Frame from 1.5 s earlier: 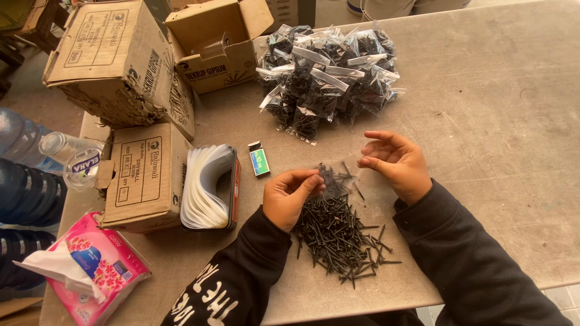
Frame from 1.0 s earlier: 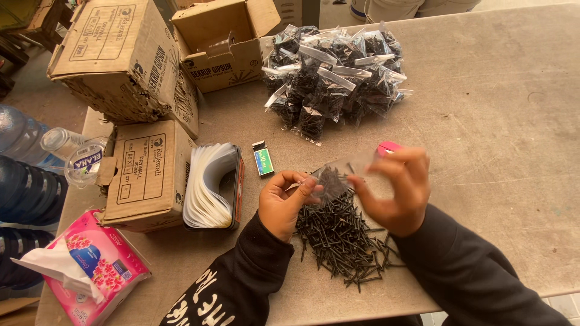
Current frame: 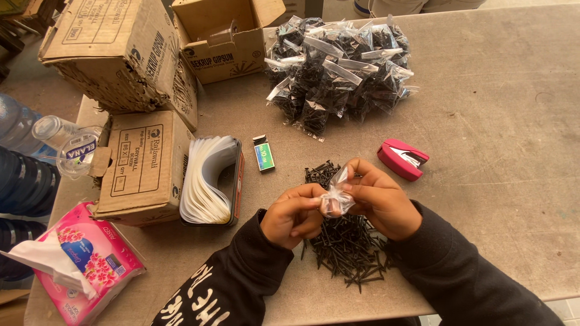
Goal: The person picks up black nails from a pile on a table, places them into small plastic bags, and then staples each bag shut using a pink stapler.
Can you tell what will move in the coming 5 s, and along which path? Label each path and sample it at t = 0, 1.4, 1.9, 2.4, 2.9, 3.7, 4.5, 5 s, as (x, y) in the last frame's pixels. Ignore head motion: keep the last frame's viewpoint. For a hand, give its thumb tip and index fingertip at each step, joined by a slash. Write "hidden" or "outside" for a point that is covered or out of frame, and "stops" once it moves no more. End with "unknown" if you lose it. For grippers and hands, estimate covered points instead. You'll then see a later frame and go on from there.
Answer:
small clear plastic bag: (336, 197) (325, 188) (334, 201) (337, 197) (330, 213) (335, 193) (336, 207) (299, 179)
left hand: (317, 199)/(326, 206) (307, 174)/(316, 189) (310, 184)/(315, 193) (306, 182)/(315, 181) (336, 200)/(336, 189) (307, 181)/(313, 183) (334, 212)/(308, 166) (323, 200)/(295, 176)
right hand: (342, 185)/(346, 175) (336, 199)/(334, 198) (346, 216)/(342, 188) (347, 190)/(353, 189) (334, 206)/(335, 205) (339, 210)/(339, 182) (341, 216)/(331, 195) (342, 220)/(337, 202)

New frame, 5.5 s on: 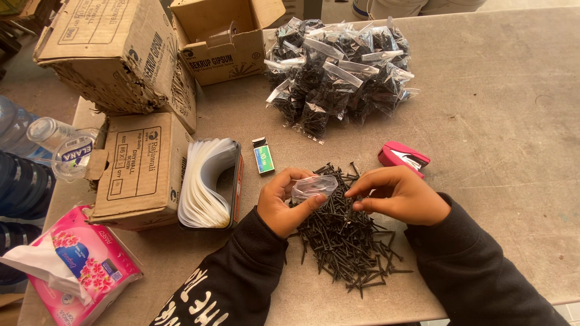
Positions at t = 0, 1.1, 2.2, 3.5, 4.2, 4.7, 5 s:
small clear plastic bag: (313, 189) (320, 192) (300, 182) (323, 192) (325, 194) (323, 197) (324, 192)
black nail: hidden hidden hidden (355, 188) (331, 193) (323, 186) (319, 181)
left hand: (327, 199)/(311, 184) (330, 200)/(325, 186) (311, 186)/(309, 169) (327, 199)/(326, 184) (327, 201)/(328, 184) (330, 202)/(329, 185) (324, 198)/(324, 176)
right hand: (355, 207)/(349, 198) (353, 184)/(357, 173) (353, 221)/(341, 203) (361, 194)/(354, 188) (336, 186)/(328, 190) (325, 194)/(317, 195) (325, 178)/(312, 170)

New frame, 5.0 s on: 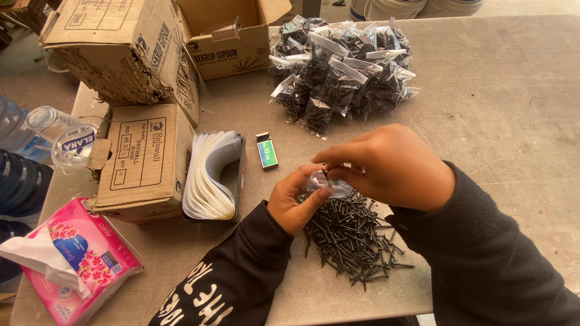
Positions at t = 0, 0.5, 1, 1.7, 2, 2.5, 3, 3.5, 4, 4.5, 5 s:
small clear plastic bag: (328, 186) (315, 176) (325, 192) (333, 177) (305, 158) (302, 165) (308, 179) (309, 178) (313, 172) (325, 192) (334, 188)
black nail: (325, 174) (313, 166) hidden hidden hidden hidden hidden hidden hidden hidden hidden
left hand: (329, 191)/(329, 171) (309, 173)/(313, 158) (340, 208)/(326, 168) (309, 172)/(312, 174) (277, 158)/(280, 161) (274, 160)/(278, 161) (282, 161)/(288, 166) (278, 161)/(286, 166) (277, 164)/(283, 169) (318, 179)/(322, 175) (319, 179)/(323, 179)
right hand: (332, 171)/(319, 162) (370, 194)/(358, 195) (344, 188)/(339, 196) (340, 180)/(333, 167) (334, 167)/(326, 164) (322, 172)/(328, 172) (322, 174)/(322, 164) (317, 169)/(315, 171) (322, 184)/(313, 156) (341, 199)/(323, 169) (351, 195)/(335, 168)

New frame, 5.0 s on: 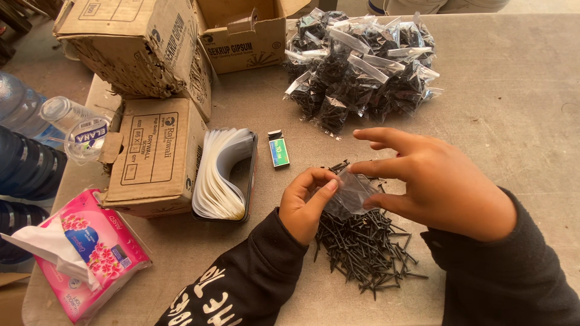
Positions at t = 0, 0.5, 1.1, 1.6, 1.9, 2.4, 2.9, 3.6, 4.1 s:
small clear plastic bag: (349, 194) (398, 185) (359, 214) (326, 175) (317, 171) (340, 188) (342, 191) (317, 169) (319, 169)
left hand: (334, 183)/(338, 183) (328, 193)/(311, 153) (375, 251)/(364, 182) (346, 186)/(329, 161) (329, 174)/(316, 158) (351, 207)/(342, 173) (355, 208)/(349, 177) (336, 179)/(322, 157) (337, 180)/(322, 157)
right hand: (368, 203)/(352, 173) (401, 210)/(391, 172) (363, 210)/(355, 206) (361, 220)/(365, 198) (358, 213)/(362, 212) (371, 178)/(366, 166) (360, 185)/(356, 180) (367, 211)/(367, 209) (354, 208)/(357, 204)

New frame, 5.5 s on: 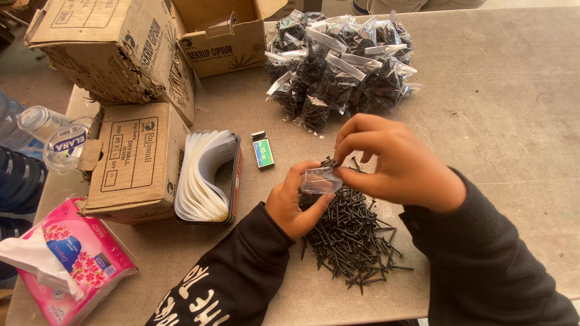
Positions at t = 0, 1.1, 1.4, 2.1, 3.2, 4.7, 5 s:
small clear plastic bag: (320, 182) (322, 193) (324, 200) (303, 166) (309, 171) (325, 185) (330, 190)
left hand: (331, 193)/(320, 166) (336, 205)/(326, 165) (331, 209)/(323, 170) (321, 178)/(303, 153) (331, 185)/(318, 165) (337, 202)/(328, 176) (335, 202)/(333, 184)
right hand: (341, 171)/(338, 166) (331, 188)/(333, 190) (329, 190)/(332, 185) (347, 224)/(356, 205) (357, 204)/(354, 201) (334, 185)/(333, 178) (356, 191)/(331, 201)

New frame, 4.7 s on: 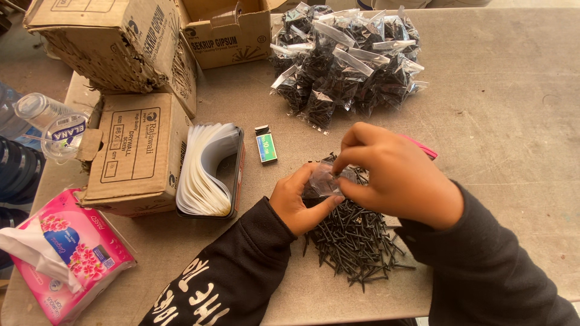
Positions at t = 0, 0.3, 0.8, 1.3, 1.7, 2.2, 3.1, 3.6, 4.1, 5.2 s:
small clear plastic bag: (328, 181) (333, 187) (328, 179) (315, 165) (326, 175) (328, 182) (325, 195) (333, 186) (327, 174) (320, 167)
left hand: (340, 198)/(332, 172) (338, 199)/(337, 181) (334, 190)/(334, 176) (335, 190)/(321, 158) (338, 198)/(332, 172) (343, 203)/(335, 177) (343, 209)/(338, 177) (343, 204)/(343, 176) (331, 189)/(334, 174) (327, 176)/(327, 160)
right hand: (338, 181)/(338, 174) (359, 188)/(334, 198) (366, 180)/(362, 182) (368, 198)/(365, 198) (362, 170)/(356, 163) (344, 178)/(344, 174) (358, 195)/(331, 208) (367, 185)/(341, 197) (382, 187)/(392, 188) (357, 217)/(356, 209)

